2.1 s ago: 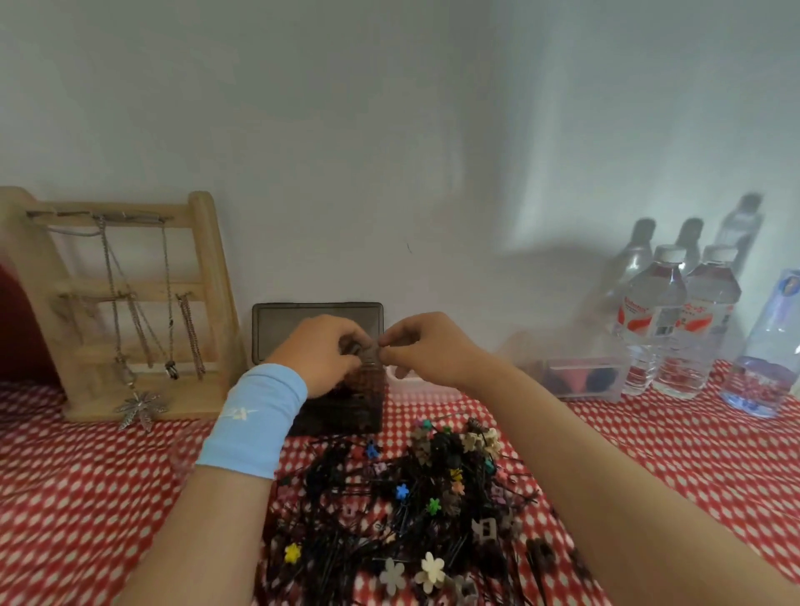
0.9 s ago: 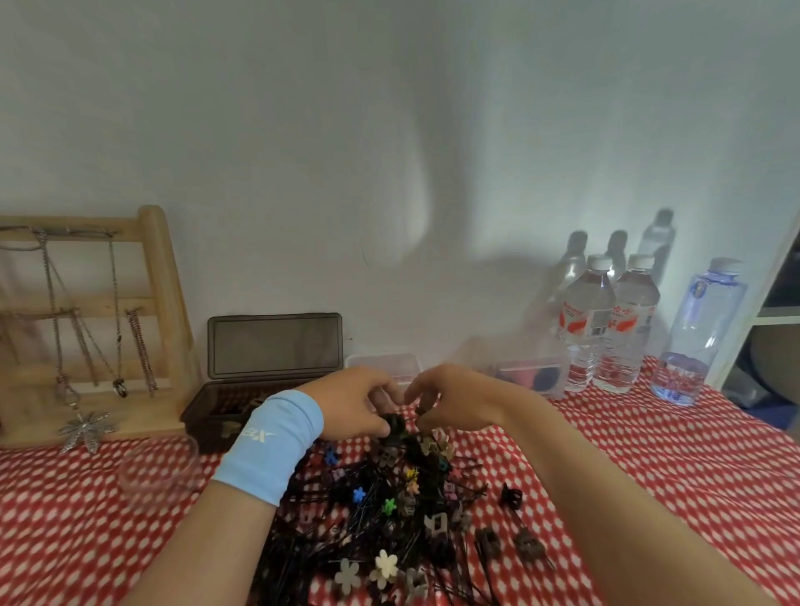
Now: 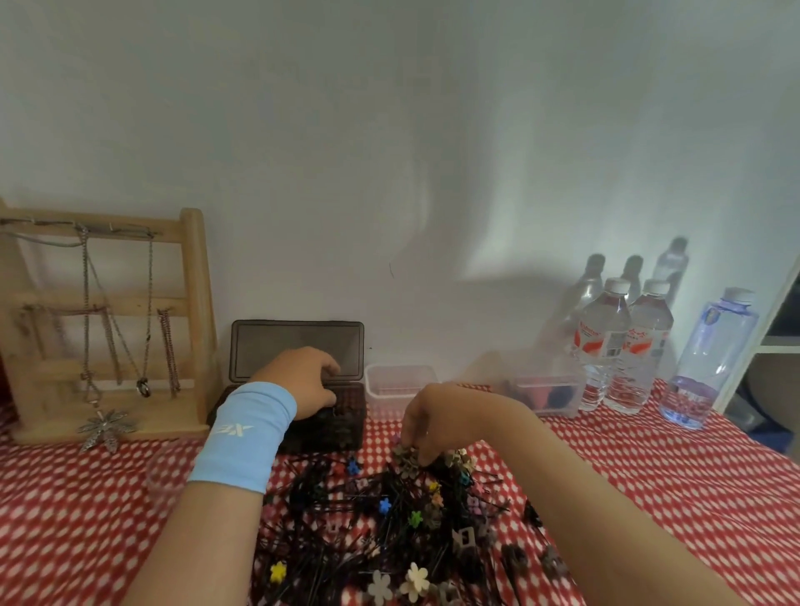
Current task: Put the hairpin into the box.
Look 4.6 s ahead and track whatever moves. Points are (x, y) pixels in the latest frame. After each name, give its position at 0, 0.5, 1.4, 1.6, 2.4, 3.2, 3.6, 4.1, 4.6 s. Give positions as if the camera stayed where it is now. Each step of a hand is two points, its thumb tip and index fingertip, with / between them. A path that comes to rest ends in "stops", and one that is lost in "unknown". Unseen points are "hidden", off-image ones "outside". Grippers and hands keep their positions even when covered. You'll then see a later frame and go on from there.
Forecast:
large grey flower hair clip: (380, 586) (380, 586) (380, 586) (380, 586) (380, 586) (380, 586) (380, 586) (395, 539) (368, 470)
rounded black claw clip: (355, 399) (324, 400) stops
left hand: (334, 395)/(340, 369) (400, 439)/(421, 445) (398, 447)/(409, 428) (385, 448)/(398, 428) (306, 394)/(310, 394) (295, 529)/(294, 513) (380, 569)/(377, 547) (400, 566)/(421, 547) (411, 603)/(426, 576)
right hand: (419, 460)/(405, 446) (437, 435)/(418, 433) (431, 433)/(409, 435) (422, 466)/(400, 456) (338, 389)/(317, 368) (313, 487)/(297, 477) (392, 559)/(394, 545) (449, 584)/(427, 565) (473, 548)/(447, 528)

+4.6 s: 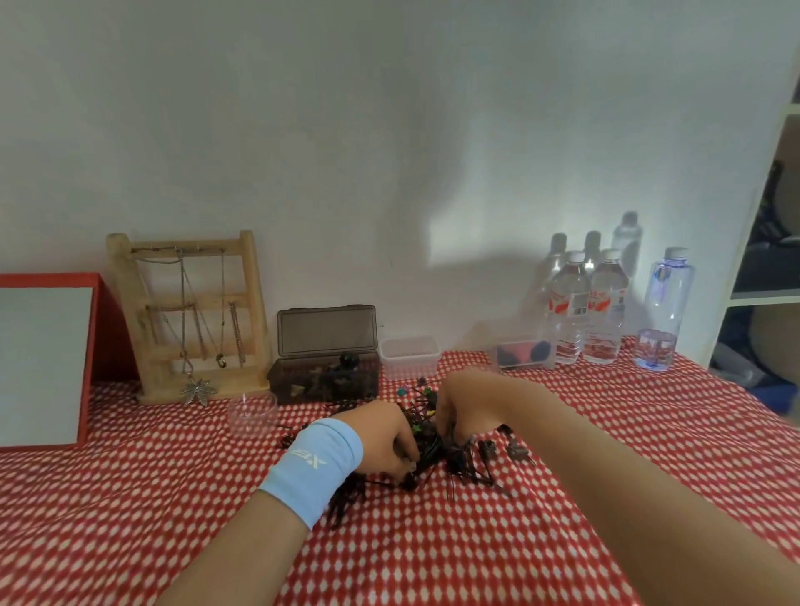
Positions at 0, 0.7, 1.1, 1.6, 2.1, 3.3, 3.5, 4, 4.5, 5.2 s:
large grey flower hair clip: (379, 393) (357, 351) hidden hidden hidden hidden hidden hidden hidden hidden
small black claw clip: (506, 429) (506, 429) (506, 429) (506, 429) (506, 429) (520, 421) (466, 396) hidden hidden hidden
left hand: (410, 467)/(422, 456) (357, 356)/(364, 346) (319, 353)/(333, 337) (325, 361)/(321, 358) (398, 358)/(399, 350) (521, 445)/(523, 435) (478, 408)/(487, 407) (459, 427)/(469, 418) (457, 449)/(464, 442) (321, 355)/(328, 349)
right hand: (454, 438)/(437, 430) (386, 347)/(368, 347) (353, 352)/(339, 339) (346, 360)/(329, 353) (410, 354)/(398, 360) (533, 434)/(510, 421) (502, 426)/(486, 416) (477, 440)/(471, 431) (462, 415)/(448, 416) (342, 350)/(342, 344)

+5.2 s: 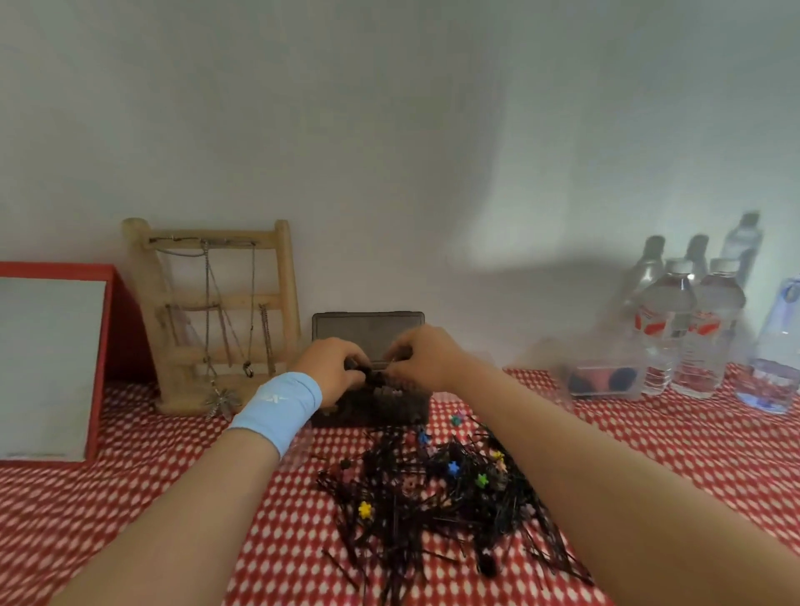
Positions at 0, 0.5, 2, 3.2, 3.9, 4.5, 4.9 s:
bunch of small cream flower clips: hidden hidden (523, 429) hidden (486, 408) (407, 368) (356, 380)
left hand: (364, 373)/(371, 365) (384, 380)/(382, 372) (520, 429)/(518, 416) (516, 425)/(519, 414) (485, 411)/(489, 396) (407, 373)/(417, 359) (360, 364)/(369, 345)
right hand: (388, 368)/(386, 360) (405, 368)/(386, 366) (540, 426)/(514, 410) (539, 426)/(513, 415) (516, 415)/(509, 407) (457, 373)/(444, 371) (385, 368)/(376, 337)

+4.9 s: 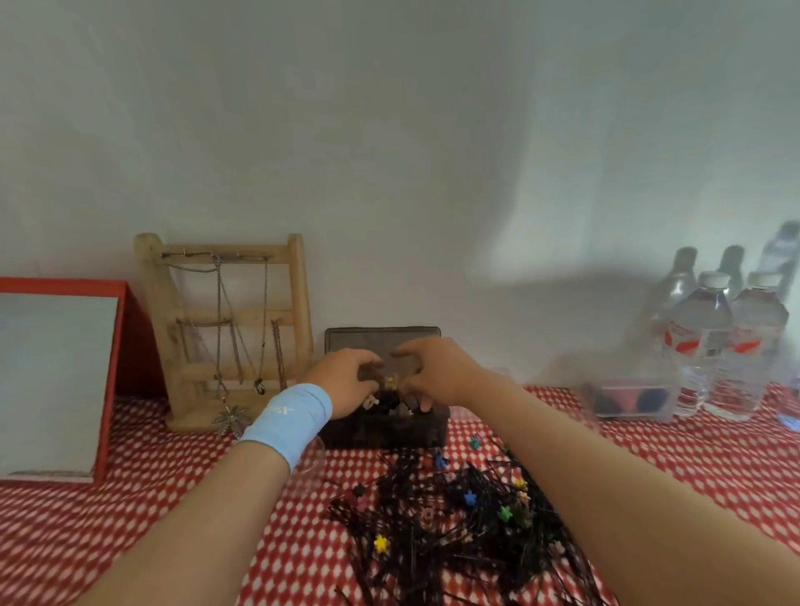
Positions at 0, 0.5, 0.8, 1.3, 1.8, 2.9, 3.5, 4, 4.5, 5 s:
left hand: (375, 383)/(385, 363) (380, 392)/(388, 373) (467, 419)/(475, 413) (494, 484)/(498, 480) (490, 490)/(497, 478) (415, 403)/(415, 385) (499, 503)/(501, 489) (526, 531)/(522, 508) (581, 488)/(572, 467) (504, 452)/(497, 454)
right hand: (401, 387)/(392, 354) (420, 385)/(409, 386) (486, 422)/(471, 410) (529, 494)/(509, 487) (509, 483)/(507, 485) (438, 386)/(421, 392) (556, 515)/(534, 486) (584, 536)/(559, 512) (554, 460)/(546, 450) (536, 489)/(515, 475)

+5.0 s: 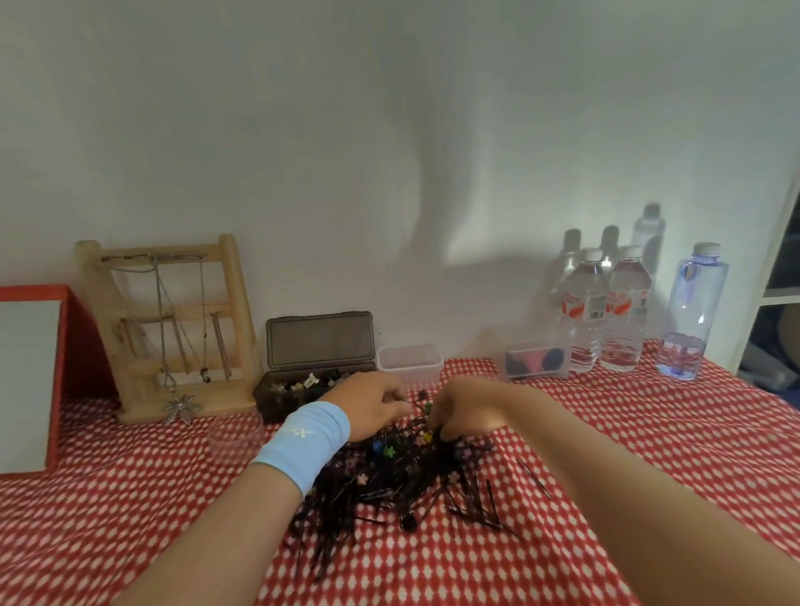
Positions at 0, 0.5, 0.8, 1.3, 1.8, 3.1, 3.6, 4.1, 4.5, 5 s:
left hand: (412, 405)/(408, 408) (382, 444)/(382, 436) (377, 453)/(376, 444) (361, 408)/(369, 410) (316, 362)/(324, 356) (329, 442)/(340, 428) (291, 454)/(300, 446) (283, 459)/(288, 453) (286, 443)/(299, 426) (294, 459)/(307, 455)
right hand: (442, 434)/(428, 426) (411, 439)/(405, 431) (400, 485)/(391, 464) (393, 397)/(377, 412) (344, 347)/(347, 368) (367, 427)/(351, 431) (315, 447)/(302, 448) (293, 445)/(295, 446) (316, 433)/(295, 416) (320, 422)/(299, 393)

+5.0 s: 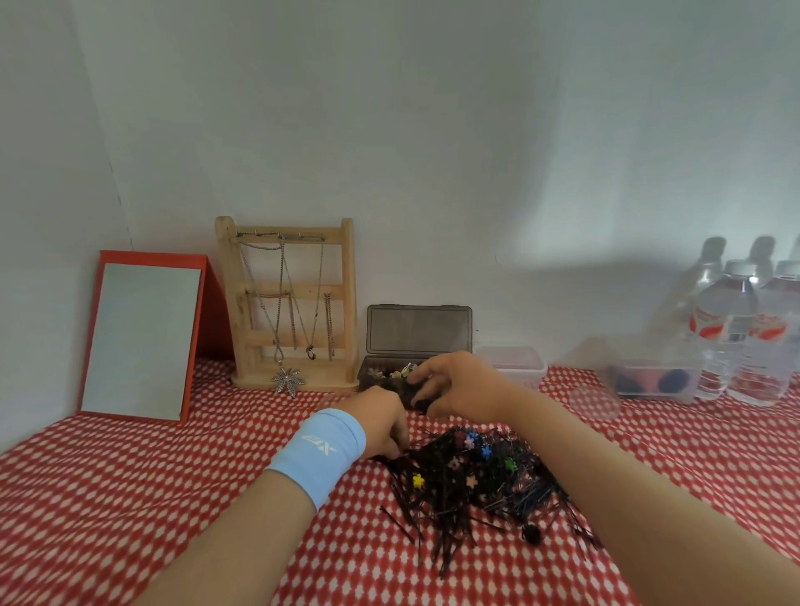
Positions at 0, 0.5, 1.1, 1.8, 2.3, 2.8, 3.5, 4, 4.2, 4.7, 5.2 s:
small round clear container: (348, 422) (348, 422) (343, 413) (399, 419) (399, 417) (399, 417) (395, 414) (412, 402) stops
small blue flower clip: (472, 435) (472, 435) (472, 435) (472, 435) (472, 435) (472, 435) (472, 435) (463, 426) (459, 422) (448, 413) hidden
left hand: (402, 447)/(412, 445) (385, 409)/(387, 403) (355, 421)/(341, 383) (388, 385)/(391, 377) (390, 443)/(407, 438) (392, 412)/(395, 409) (401, 408)/(391, 383) (438, 447)/(454, 442) (439, 448)/(446, 443) (414, 396)/(418, 389) (434, 484)/(436, 470)
right hand: (430, 415)/(408, 382) (417, 386)/(401, 389) (375, 375)/(366, 373) (449, 402)/(441, 400) (462, 443)/(449, 434) (420, 399)/(420, 398) (433, 425)/(428, 423) (465, 437)/(470, 430) (459, 429)/(464, 424) (446, 397)/(444, 410) (451, 411)/(446, 413)

